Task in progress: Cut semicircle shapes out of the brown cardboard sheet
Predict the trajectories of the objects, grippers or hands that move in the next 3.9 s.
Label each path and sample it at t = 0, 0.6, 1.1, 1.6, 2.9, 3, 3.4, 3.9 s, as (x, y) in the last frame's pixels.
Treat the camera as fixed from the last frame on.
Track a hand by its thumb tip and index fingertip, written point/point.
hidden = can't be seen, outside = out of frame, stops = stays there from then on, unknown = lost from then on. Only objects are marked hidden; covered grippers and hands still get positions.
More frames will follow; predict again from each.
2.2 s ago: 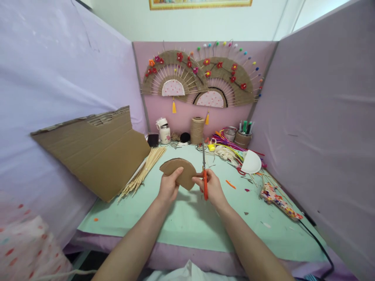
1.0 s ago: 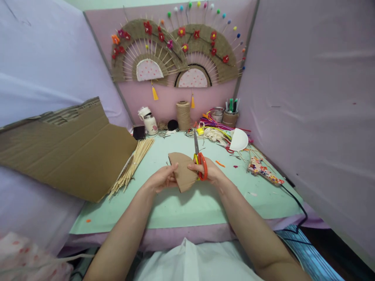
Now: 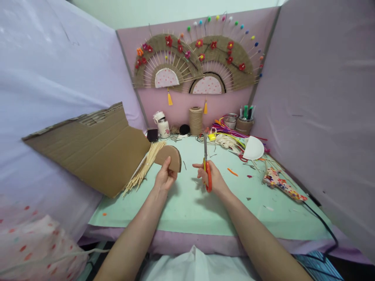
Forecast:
red and yellow scissors: (206, 164) (199, 168) (198, 167) (198, 169) (223, 156) (223, 154) stops
plain cardboard semicircle: (168, 158) (167, 150) (172, 154) (174, 155) (158, 152) stops
thin cardboard offcut strip: hidden (225, 190) (225, 190) (225, 190) (225, 190) (225, 190) (225, 190) (207, 179)
small orange scrap strip: (233, 172) (233, 172) (233, 172) (233, 172) (233, 172) (233, 172) (233, 172) (213, 180)
left hand: (170, 157)/(169, 154) (170, 150)/(168, 148) (174, 152)/(172, 149) (176, 153)/(174, 151) (164, 150)/(159, 150) stops
right hand: (197, 167)/(202, 169) (191, 179)/(196, 169) (193, 176)/(200, 171) (192, 176)/(200, 176) (230, 165)/(227, 161) (231, 164)/(228, 160) (225, 154)/(228, 153) (217, 181)/(211, 177)

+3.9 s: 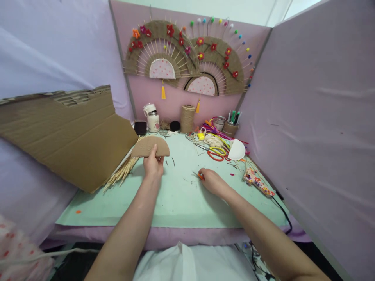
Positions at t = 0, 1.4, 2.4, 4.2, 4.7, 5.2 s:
plain cardboard semicircle: (151, 148) (149, 149) (174, 149) (198, 157) stops
printed cardboard semicircle: hidden hidden (158, 150) (169, 145) (161, 147) (161, 147)
left hand: (156, 145)/(152, 145) (157, 146)/(153, 145) (177, 151)/(178, 151) (180, 151)/(174, 141) (177, 152)/(172, 144) unknown

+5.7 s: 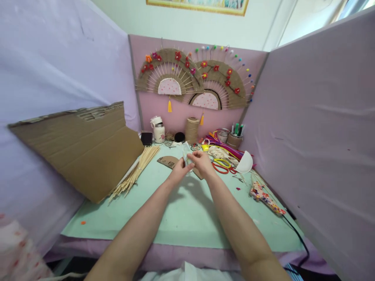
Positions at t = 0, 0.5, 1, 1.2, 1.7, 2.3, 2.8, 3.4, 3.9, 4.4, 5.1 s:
pale blue floral fabric piece: (187, 153) (192, 165) (192, 162) (191, 165) (192, 160) (188, 162) (199, 175) (192, 162) (194, 161) (196, 173) (192, 174)
left hand: (194, 162)/(191, 155) (182, 158)/(183, 158) (178, 153)/(178, 156) (178, 154)/(178, 155) (177, 154)/(177, 152) (171, 153)/(170, 151) (193, 159)/(195, 163) (167, 154)/(168, 154) (167, 155)/(166, 155) (179, 159)/(182, 159) (186, 162)/(188, 162)
right hand: (189, 152)/(193, 155) (199, 155)/(202, 157) (199, 155)/(201, 155) (197, 155)/(196, 157) (200, 154)/(198, 154) (194, 158)/(197, 158) (193, 158)/(195, 160) (219, 151)/(218, 154) (220, 151)/(218, 154) (206, 155)/(208, 157) (191, 157)/(189, 160)

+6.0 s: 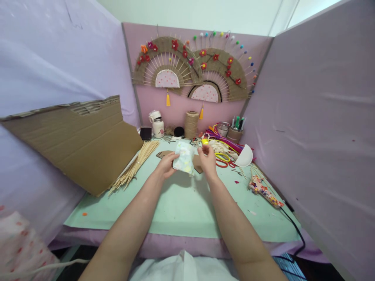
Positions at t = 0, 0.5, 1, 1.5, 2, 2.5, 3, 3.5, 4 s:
plain cardboard semicircle: (197, 163) (195, 162) (194, 161) (193, 160) (194, 156) (179, 169) (178, 174) (180, 172) (193, 164)
pale blue floral fabric piece: (184, 158) (186, 159) (186, 164) (182, 178) (177, 180) (177, 180) (177, 180) (173, 182) (175, 173)
left hand: (182, 155)/(184, 152) (180, 152)/(182, 152) (174, 155)/(174, 160) (173, 173)/(170, 166) (170, 177)/(169, 164) (168, 180)/(166, 164) (167, 181)/(168, 168) (167, 180)/(169, 168) (166, 164)/(165, 156)
right hand: (198, 148)/(198, 146) (191, 151)/(190, 150) (193, 155)/(193, 159) (191, 164)/(201, 156) (192, 164)/(201, 152) (180, 178)/(187, 167) (177, 184)/(187, 172) (180, 179)/(188, 168) (188, 167)/(194, 162)

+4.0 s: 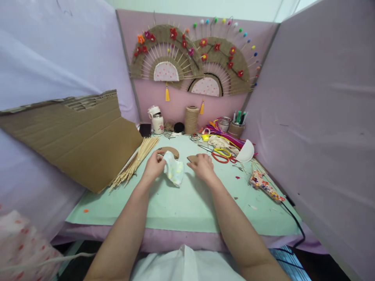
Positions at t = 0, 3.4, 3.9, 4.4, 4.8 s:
plain cardboard semicircle: (193, 160) hidden (198, 170) (198, 170) hidden
pink polka-dot cloth: (22, 246) (156, 206) (171, 166) (190, 124) (182, 156)
right hand: (188, 163)/(194, 158) (188, 145)/(188, 144) (199, 129)/(200, 126) (183, 127)/(183, 118) (168, 175)/(167, 166)

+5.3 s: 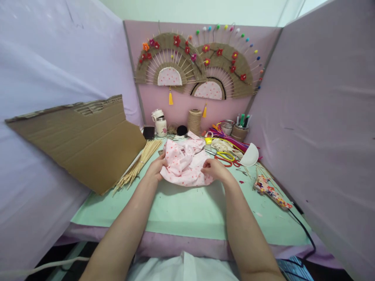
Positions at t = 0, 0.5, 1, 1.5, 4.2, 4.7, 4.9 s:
pink polka-dot cloth: (185, 163) (182, 155) (186, 160) (186, 161) (192, 191) (182, 196) (180, 195)
left hand: (172, 162)/(172, 149) (162, 143)/(159, 133) (177, 164)/(179, 163) (184, 173)/(185, 160) (158, 151)/(155, 150) (155, 156)/(154, 152) (152, 155)/(153, 150)
right hand: (203, 169)/(204, 167) (200, 178)/(200, 177) (216, 165)/(214, 163) (208, 167)/(210, 166) (236, 222)/(208, 199) (173, 148)/(176, 139) (175, 141)/(177, 140)

